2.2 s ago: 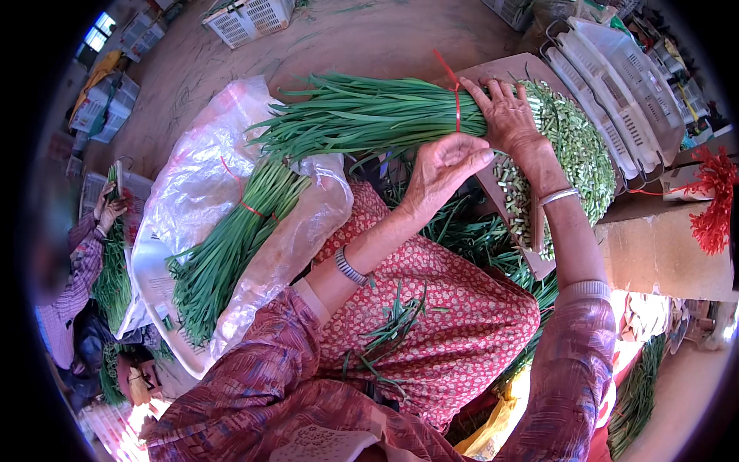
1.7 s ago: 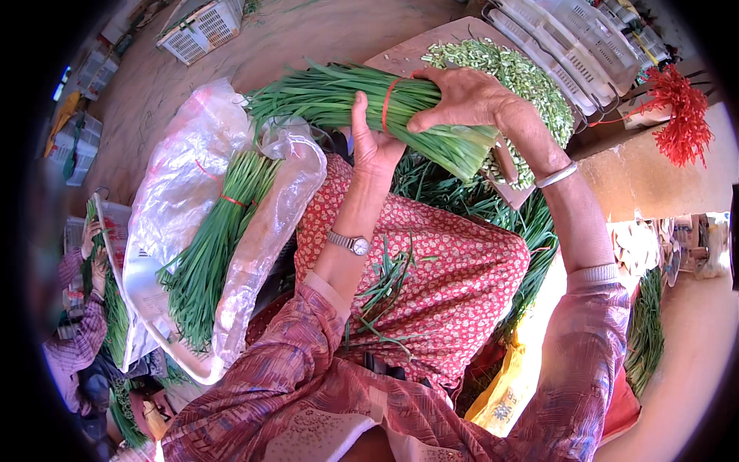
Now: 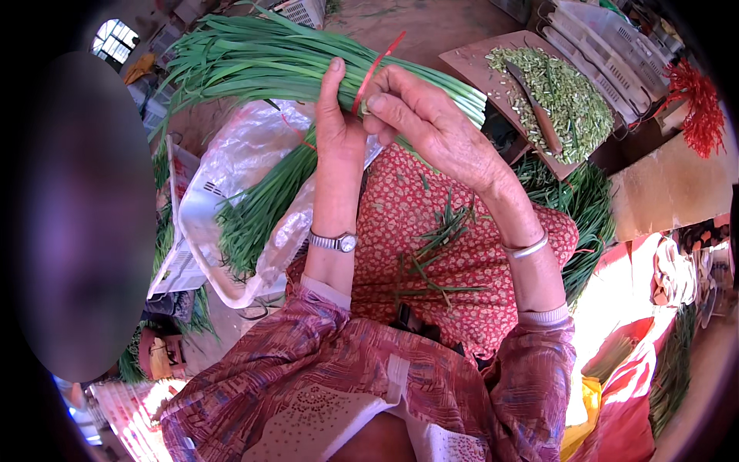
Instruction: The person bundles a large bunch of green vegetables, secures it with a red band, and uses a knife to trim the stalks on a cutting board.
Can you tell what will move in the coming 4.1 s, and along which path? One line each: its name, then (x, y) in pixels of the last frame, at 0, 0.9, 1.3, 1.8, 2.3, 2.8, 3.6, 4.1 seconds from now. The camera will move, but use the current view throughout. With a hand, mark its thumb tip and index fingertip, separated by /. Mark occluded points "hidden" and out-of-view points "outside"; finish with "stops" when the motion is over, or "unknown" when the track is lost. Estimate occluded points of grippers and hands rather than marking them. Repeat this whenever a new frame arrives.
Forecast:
large bunch of green chives tied with a red band: (318, 72) (317, 82) (305, 76) (324, 72) (330, 75) (328, 79) (308, 80) (275, 61)
left hand: (331, 65)/(346, 60) (297, 70)/(306, 64) (248, 87)/(273, 67) (269, 74)/(293, 55) (274, 75)/(307, 58) (278, 76)/(303, 59) (281, 76)/(304, 61) (300, 82)/(300, 67)
right hand: (380, 107)/(382, 113) (425, 124)/(441, 129) (523, 170)/(525, 165) (468, 91)/(467, 92) (450, 120)/(448, 120) (452, 117)/(439, 112) (436, 136)/(454, 143) (474, 167)/(486, 156)

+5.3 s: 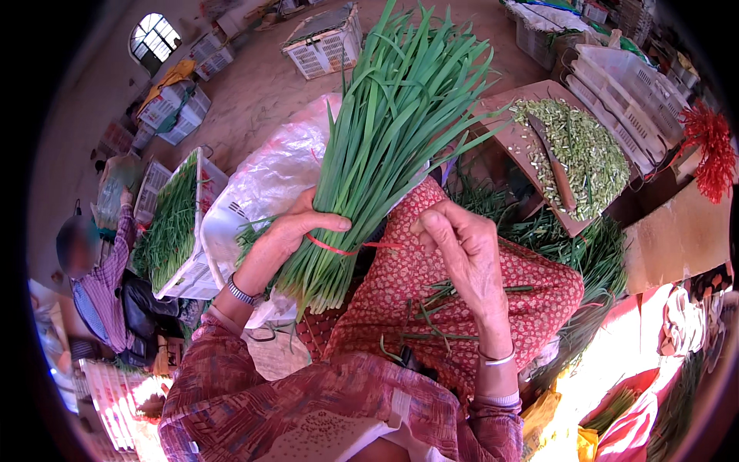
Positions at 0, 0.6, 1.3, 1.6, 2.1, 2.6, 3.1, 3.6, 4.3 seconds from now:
large bunch of green chives tied with a red band: (372, 162) (391, 205) (382, 217) (376, 223) (376, 223) (370, 215) (376, 224) (384, 217) (411, 222)
left hand: (346, 226)/(356, 192) (360, 275)/(371, 230) (359, 266)/(361, 243) (349, 262)/(351, 242) (355, 266)/(356, 242) (358, 255)/(357, 229) (368, 263)/(361, 228) (379, 253)/(370, 220) (403, 263)/(395, 229)
right hand: (426, 216)/(424, 213) (524, 153)/(522, 142) (435, 217)/(443, 191) (404, 235)/(414, 211) (417, 229)/(420, 211) (438, 200)/(438, 181) (410, 190)/(412, 185) (427, 186)/(428, 184) (424, 192)/(424, 175)

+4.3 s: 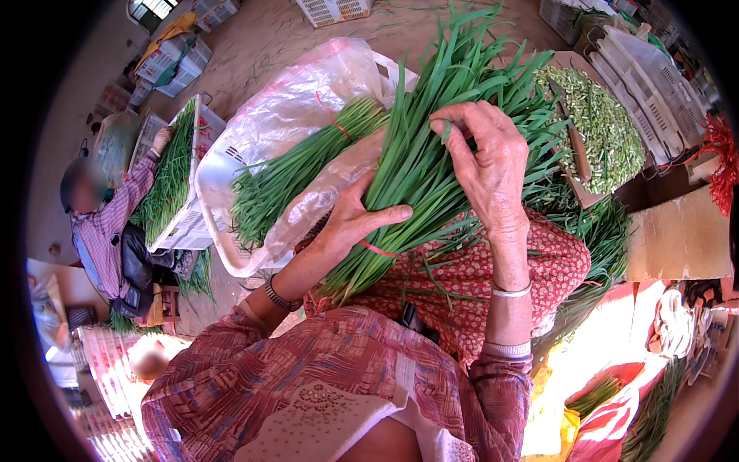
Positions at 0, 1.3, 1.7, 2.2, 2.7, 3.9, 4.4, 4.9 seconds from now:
large bunch of green chives tied with a red band: (421, 167) (429, 160) (415, 166) (406, 156) (400, 143) (409, 147) (421, 146) (399, 131)
left hand: (410, 210)/(402, 174) (400, 181)/(412, 131) (394, 154)/(402, 142) (404, 178)/(405, 147) (406, 164)/(402, 138) (402, 157)/(404, 137) (410, 151)/(418, 136) (390, 142)/(394, 127)
right hand: (441, 133)/(442, 114) (416, 195)/(411, 178) (450, 181)/(433, 170) (438, 172)/(437, 161) (416, 189)/(425, 193) (468, 213)/(459, 205) (504, 216)/(491, 211) (535, 177)/(537, 171)

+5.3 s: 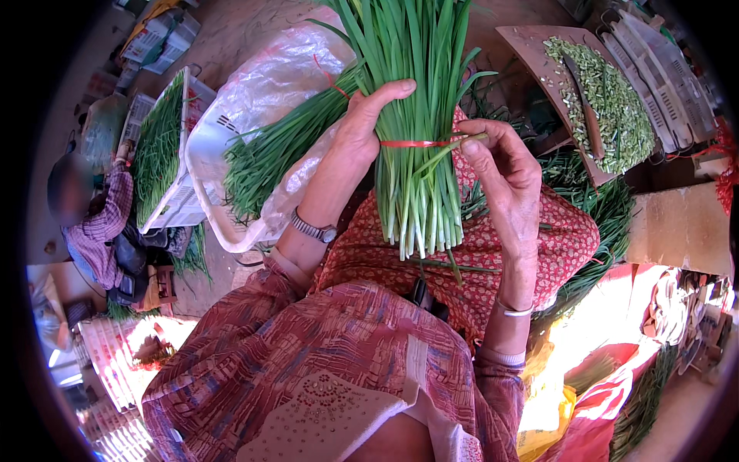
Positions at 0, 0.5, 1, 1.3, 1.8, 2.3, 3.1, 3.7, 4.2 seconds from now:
large bunch of green chives tied with a red band: (413, 79) (398, 71) (399, 67) (389, 66) (399, 56) (446, 95) (440, 128) (430, 121) (429, 120)
left hand: (410, 89)/(405, 74) (391, 67)/(392, 59) (391, 61)/(390, 50) (380, 61)/(380, 50) (410, 76)/(396, 56) (429, 111)/(431, 96) (419, 148)/(424, 129) (421, 148)/(418, 121) (416, 144)/(416, 120)
right hand: (467, 145)/(465, 133) (454, 237)/(452, 224) (457, 163)/(468, 156) (501, 175)/(497, 174) (517, 166)/(529, 141) (455, 144)/(486, 120) (455, 166)/(480, 143) (448, 162)/(498, 137) (440, 157)/(458, 142)

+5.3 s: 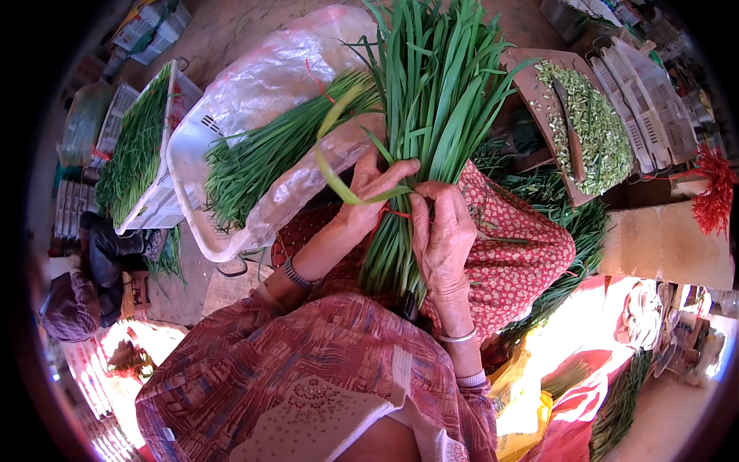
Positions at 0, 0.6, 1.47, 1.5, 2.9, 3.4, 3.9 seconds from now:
large bunch of green chives tied with a red band: (425, 141) (422, 151) (421, 146) (421, 146) (413, 149) (417, 150) (411, 144)
right hand: (419, 195)/(426, 190) (459, 188)/(490, 160) (442, 184)/(476, 156) (442, 184)/(475, 156) (414, 202)/(420, 201) (458, 196)/(453, 181) (415, 197)/(416, 178)

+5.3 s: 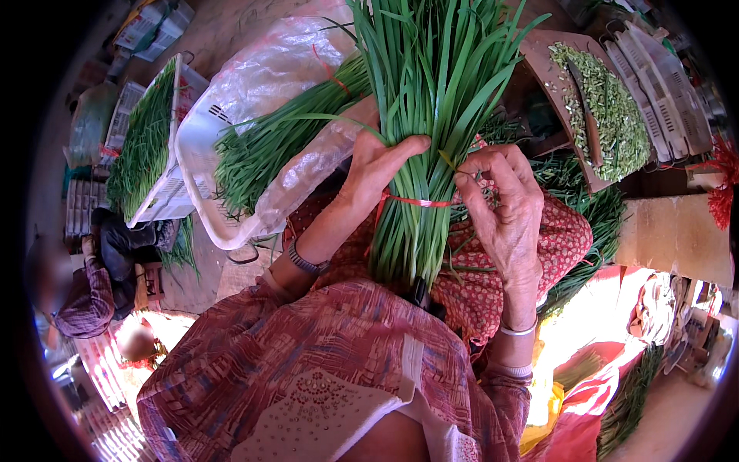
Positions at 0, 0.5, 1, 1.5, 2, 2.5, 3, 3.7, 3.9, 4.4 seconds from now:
large bunch of green chives tied with a red band: (425, 127) (425, 129) (429, 131) (431, 133) (431, 132) (432, 133) (433, 133) stops
left hand: (423, 144)/(424, 122) (426, 143)/(426, 122) (430, 145)/(428, 124) (435, 147)/(434, 127) (434, 147)/(434, 126) (436, 147)/(436, 132) (445, 147)/(443, 125) (435, 153)/(438, 133) stops
right hand: (462, 176)/(469, 166) (475, 161)/(471, 161) (455, 190)/(463, 178) (466, 168)/(470, 163) (462, 178)/(460, 163) (452, 182)/(460, 167) stops

